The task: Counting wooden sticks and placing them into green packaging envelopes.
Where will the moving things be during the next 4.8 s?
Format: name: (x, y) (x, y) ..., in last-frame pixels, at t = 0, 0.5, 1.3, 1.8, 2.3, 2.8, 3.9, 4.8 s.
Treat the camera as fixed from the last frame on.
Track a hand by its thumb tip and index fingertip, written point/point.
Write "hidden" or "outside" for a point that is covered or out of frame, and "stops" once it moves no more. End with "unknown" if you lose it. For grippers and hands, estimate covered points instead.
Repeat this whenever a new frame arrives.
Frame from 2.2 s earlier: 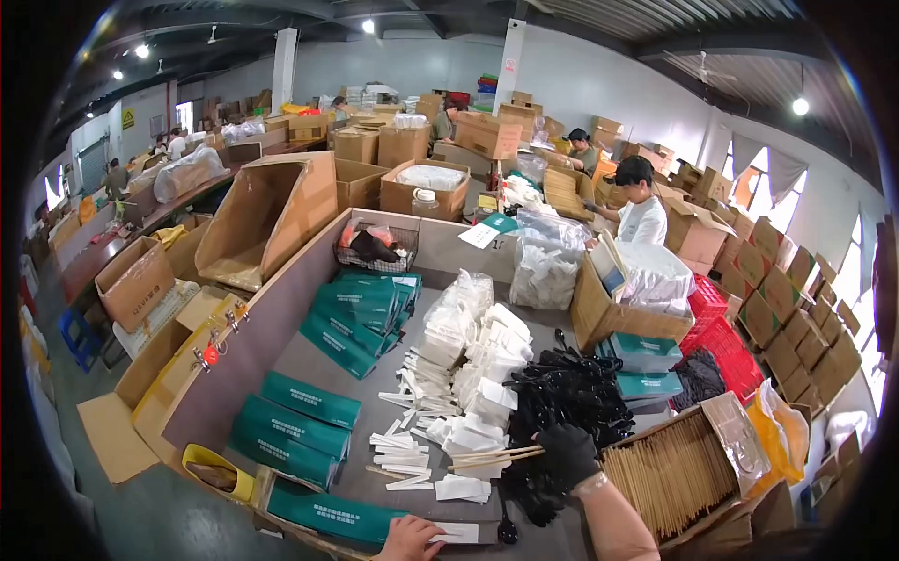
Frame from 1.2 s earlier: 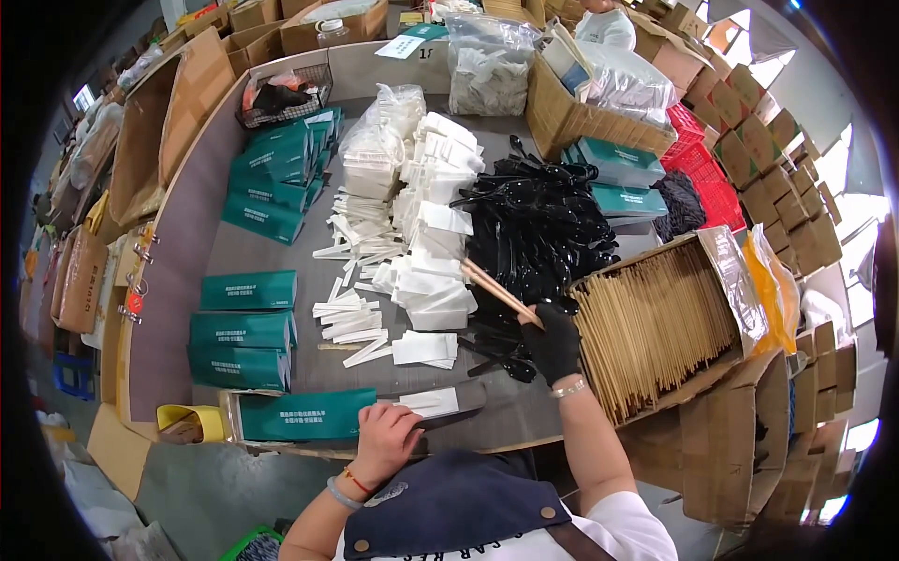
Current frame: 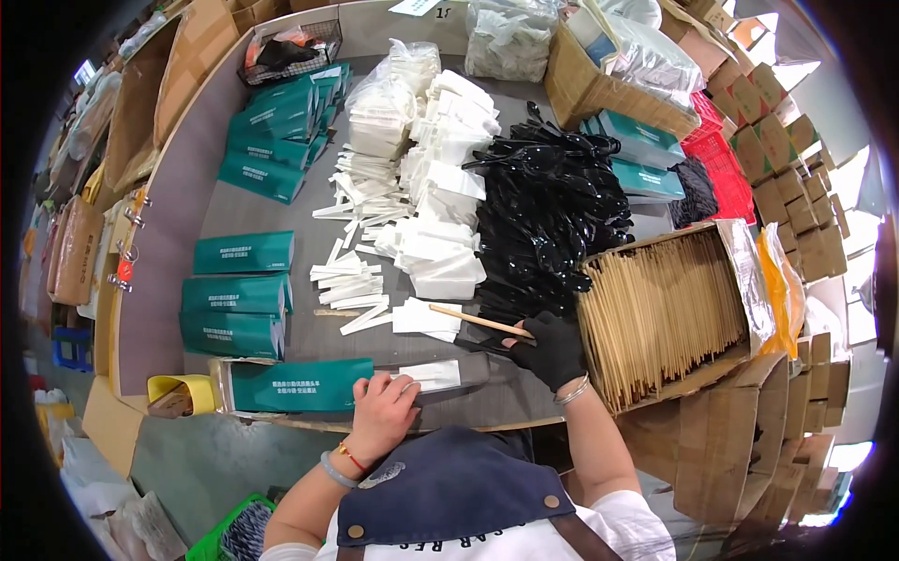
clear plastic scoop: (449, 373) (449, 373) (449, 373) (449, 373) (477, 368) (459, 343) (425, 377) (425, 377)
green envelope: (302, 386) (304, 385) (300, 388) (302, 388) (327, 384) (237, 311) (223, 305) (223, 305)
wooden chopsticks: (482, 323) (471, 232) (403, 369) (422, 385) hidden hidden hidden hidden
white napkin with toothpick packet: (430, 376) (428, 377) (413, 388) (410, 392) hidden hidden hidden hidden
left hand: (414, 412)/(418, 388) (409, 415)/(415, 391) (392, 420)/(398, 397) (377, 412)/(375, 367) (402, 397)/(413, 357) (303, 334)/(311, 311) (358, 324)/(353, 321) (411, 375)/(410, 353)
right hand: (510, 343)/(519, 328) (505, 260)/(515, 255) (440, 381)/(441, 364) (469, 386)/(447, 368) (412, 399)/(415, 370) (482, 375)/(496, 342) (588, 333)/(604, 322) (582, 349)/(589, 334)

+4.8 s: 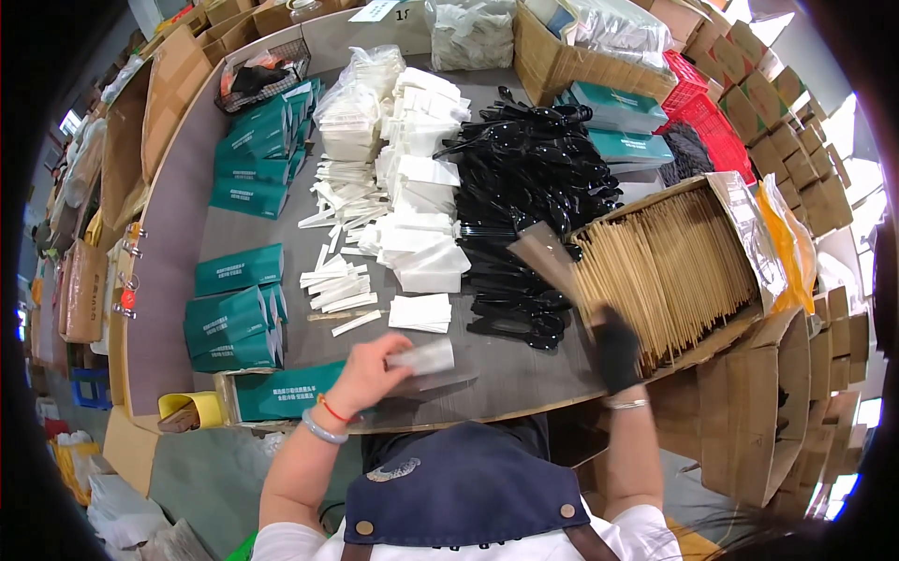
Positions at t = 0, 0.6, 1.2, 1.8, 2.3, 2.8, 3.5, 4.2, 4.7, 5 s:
clear plastic scoop: (438, 373) (438, 373) (438, 373) (438, 373) (487, 349) (453, 344) (440, 367) (427, 367) stops
green envelope: (299, 391) (298, 389) (305, 391) (312, 391) (322, 386) (286, 345) (227, 330) stops
green envelope: hidden hidden hidden hidden hidden (344, 400) (307, 390) stops
wooden chopsticks: (555, 269) (388, 373) (403, 383) (404, 388) hidden hidden hidden hidden hidden hidden
white napkin with toothpick packet: (423, 359) (413, 378) hidden hidden hidden hidden hidden hidden hidden hidden
left hand: (409, 371)/(406, 348) (400, 409)/(405, 387) (398, 406)/(391, 360) (385, 403)/(380, 357) (395, 393)/(408, 351) (369, 362)/(375, 350) (384, 380)/(337, 342) (361, 334)/(353, 318) (400, 319)/(395, 310) (412, 320)/(409, 300)
right hand: (584, 328)/(590, 312) (433, 366)/(434, 356) (427, 384)/(411, 372) (417, 388)/(421, 380) (409, 395)/(411, 366) (469, 370)/(471, 327) (469, 387)/(460, 346) (473, 352)/(481, 320) (668, 307)/(675, 304) (674, 302)/(675, 298)

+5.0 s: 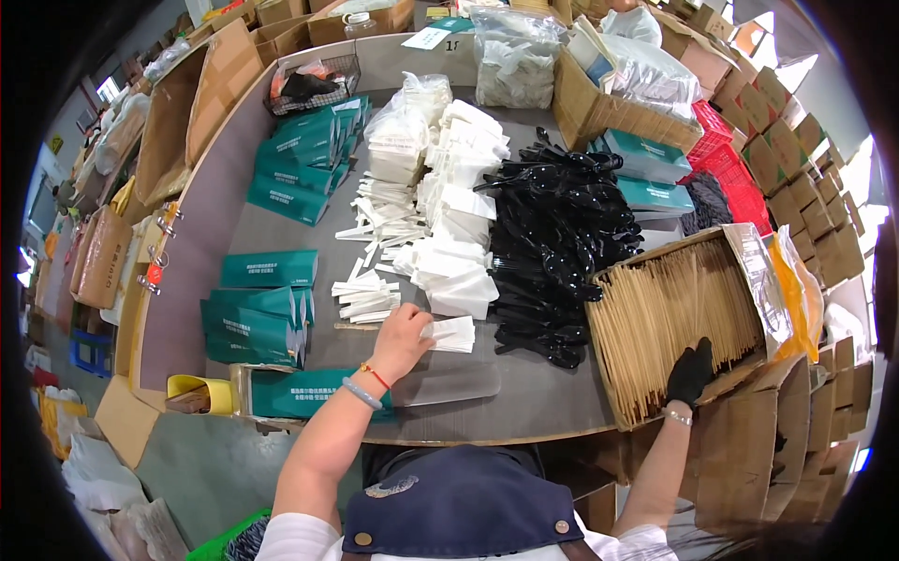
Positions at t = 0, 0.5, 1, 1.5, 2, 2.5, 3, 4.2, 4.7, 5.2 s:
green envelope: (317, 394) (317, 394) (321, 396) (323, 400) (357, 398) (295, 359) (257, 267) stops
green envelope: hidden hidden hidden hidden hidden (349, 404) (317, 397) stops
wooden chopsticks: (695, 309) (505, 333) (414, 391) (435, 396) (455, 399) hidden hidden hidden hidden hidden
wooden chopsticks: hidden hidden hidden hidden hidden hidden hidden hidden (550, 304) (450, 369)
white napkin with toothpick packet: (449, 334) (442, 335) (431, 395) (420, 400) hidden hidden hidden hidden hidden hidden
white napkin with toothpick packet: hidden hidden hidden hidden hidden hidden hidden (444, 336) (445, 332) (444, 389)
black plastic spoon: hidden hidden (421, 378) (438, 384) (441, 386) hidden hidden hidden hidden hidden
left hand: (430, 342)/(430, 322) (427, 361)/(420, 351) (424, 428)/(428, 398) (392, 424)/(383, 377) (422, 418)/(422, 374) (356, 381)/(371, 362) (397, 398)/(356, 357) (421, 343)/(419, 328) (434, 355)/(428, 345) (424, 428)/(427, 409)
right hand: (679, 343)/(681, 339) (535, 351)/(541, 345) (456, 386)/(457, 377) (483, 394)/(466, 378) (460, 403)/(464, 396) (483, 397)/(492, 360) (476, 406)/(479, 367) (678, 345)/(683, 339) (581, 346)/(587, 338) (501, 372)/(500, 363)

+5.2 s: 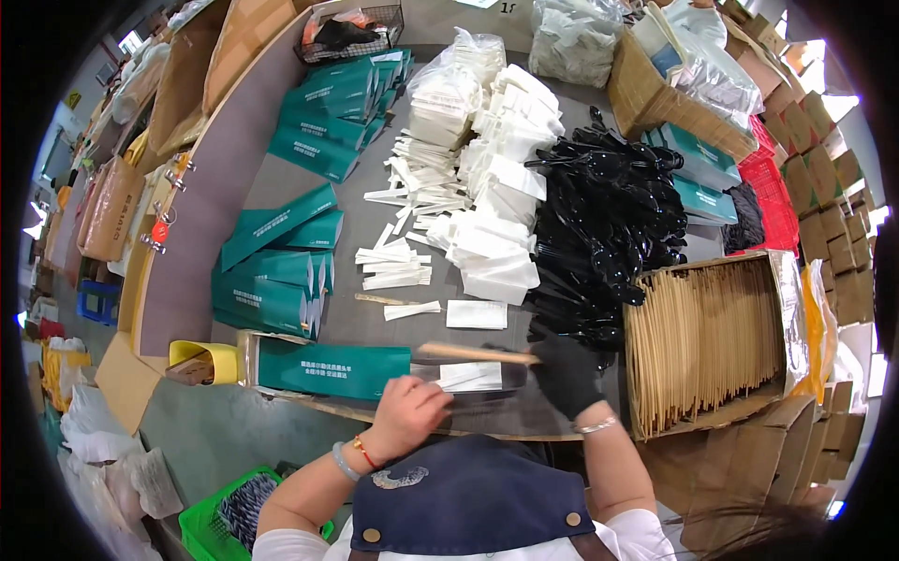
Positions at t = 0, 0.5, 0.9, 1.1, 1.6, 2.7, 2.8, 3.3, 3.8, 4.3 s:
clear plastic scoop: (485, 377) (485, 377) (485, 377) (485, 377) (482, 358) (477, 379) stops
green envelope: (333, 370) (335, 370) (362, 370) (370, 371) (310, 327) (263, 274) stops
wooden chopsticks: (478, 353) (464, 373) (468, 381) (475, 381) hidden hidden hidden hidden hidden hidden
wooden chopsticks: hidden hidden hidden hidden hidden hidden hidden hidden (537, 322) (480, 358)
white napkin with toothpick packet: (469, 376) (446, 381) hidden hidden hidden hidden hidden hidden hidden hidden
white napkin with toothpick packet: hidden hidden hidden hidden hidden hidden hidden (478, 316) (469, 380) (465, 379)
left hand: (442, 414)/(450, 395) (417, 407)/(418, 367) (438, 403)/(443, 356) (444, 397)/(451, 354) (370, 354)/(389, 335) (402, 317)/(400, 312) (405, 314)/(403, 311) (459, 325)/(460, 308) (444, 394)/(450, 374) (426, 414)/(440, 391)
right hand: (530, 364)/(531, 355) (518, 382)/(504, 364) (488, 385)/(485, 375) (483, 384)/(484, 376) (503, 390)/(518, 352) (604, 347)/(619, 332) (676, 350)/(690, 344) (700, 361)/(705, 356) (568, 345)/(575, 336) (527, 365)/(529, 358)

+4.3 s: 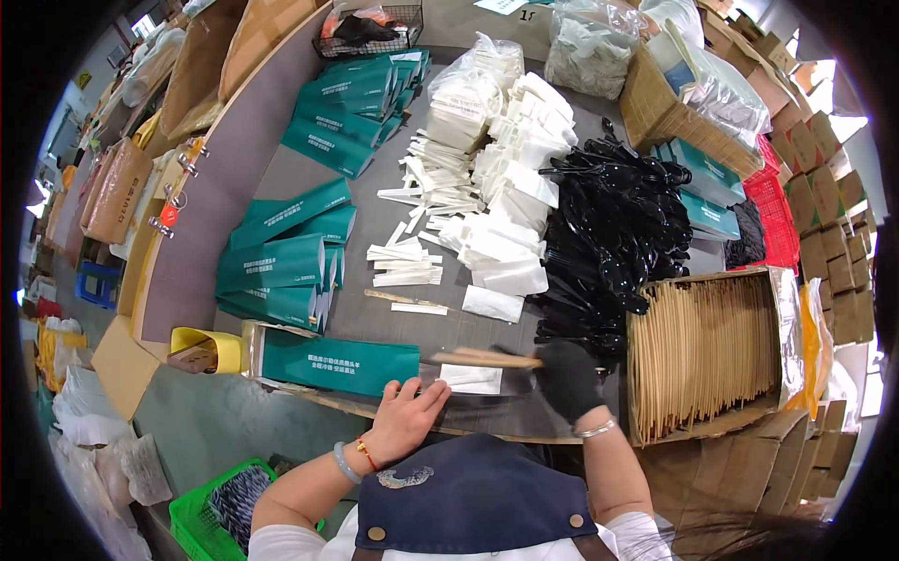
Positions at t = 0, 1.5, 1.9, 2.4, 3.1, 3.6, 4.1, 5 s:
clear plastic scoop: (485, 380) (485, 380) (550, 384) (517, 371) stops
green envelope: (340, 365) (353, 361) (360, 365) (285, 213) (285, 213) hidden hidden hidden
stack of green envelopes: (282, 262) (282, 262) (282, 262) (282, 262) (280, 255) (313, 170) (332, 129) (319, 160)
wooden chopsticks: (486, 359) (474, 376) hidden hidden hidden hidden hidden hidden
black plastic spoon: (508, 352) (453, 360) hidden hidden hidden hidden hidden hidden
left hand: (430, 412)/(445, 390) (443, 391)/(455, 355) (441, 386)/(464, 364) (324, 294)/(332, 280) (331, 317)/(292, 255) (370, 206)/(338, 153) (388, 154)/(363, 110) (405, 358)/(416, 322)
right hand: (532, 368)/(534, 361) (497, 387)/(504, 365) (465, 391)/(471, 363) (527, 396)/(553, 367) (522, 394)/(544, 378) (525, 398)/(548, 373) (534, 375)/(556, 352) (524, 400)/(545, 372)

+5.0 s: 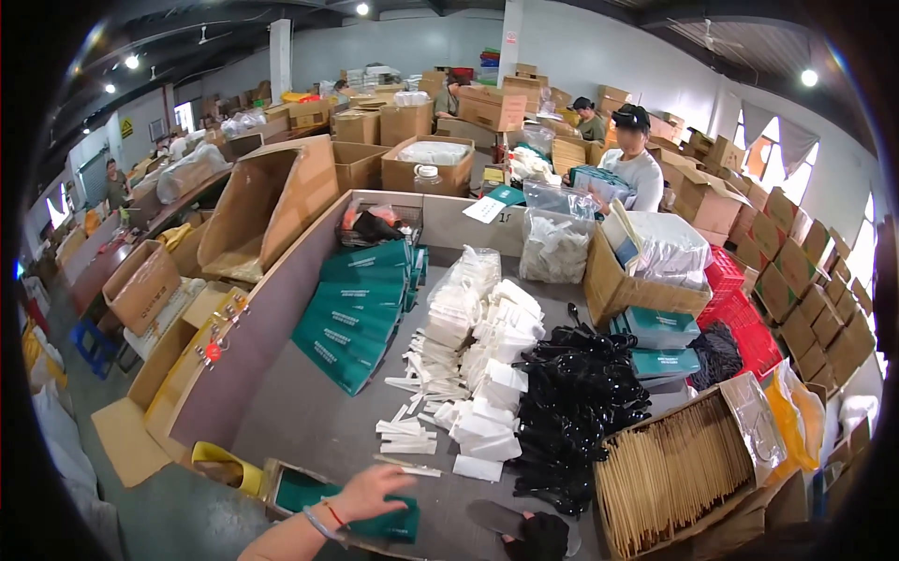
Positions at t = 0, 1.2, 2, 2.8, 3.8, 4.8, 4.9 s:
clear plastic scoop: (497, 519) (480, 514) (460, 521) (466, 515) stops
wooden chopsticks: hidden hidden hidden hidden hidden (663, 466) (602, 485)
left hand: (405, 506)/(416, 479) (428, 515)/(403, 480) (425, 517)/(397, 484) (417, 469)/(414, 447) (398, 455)/(401, 452) (470, 474)/(472, 462) (471, 481)/(469, 472)
right hand: (509, 541)/(527, 517) (496, 540)/(515, 515) (487, 541)/(496, 513) (475, 534)/(467, 494) (668, 482)/(680, 477) (629, 494)/(630, 491) (551, 514)/(560, 506)

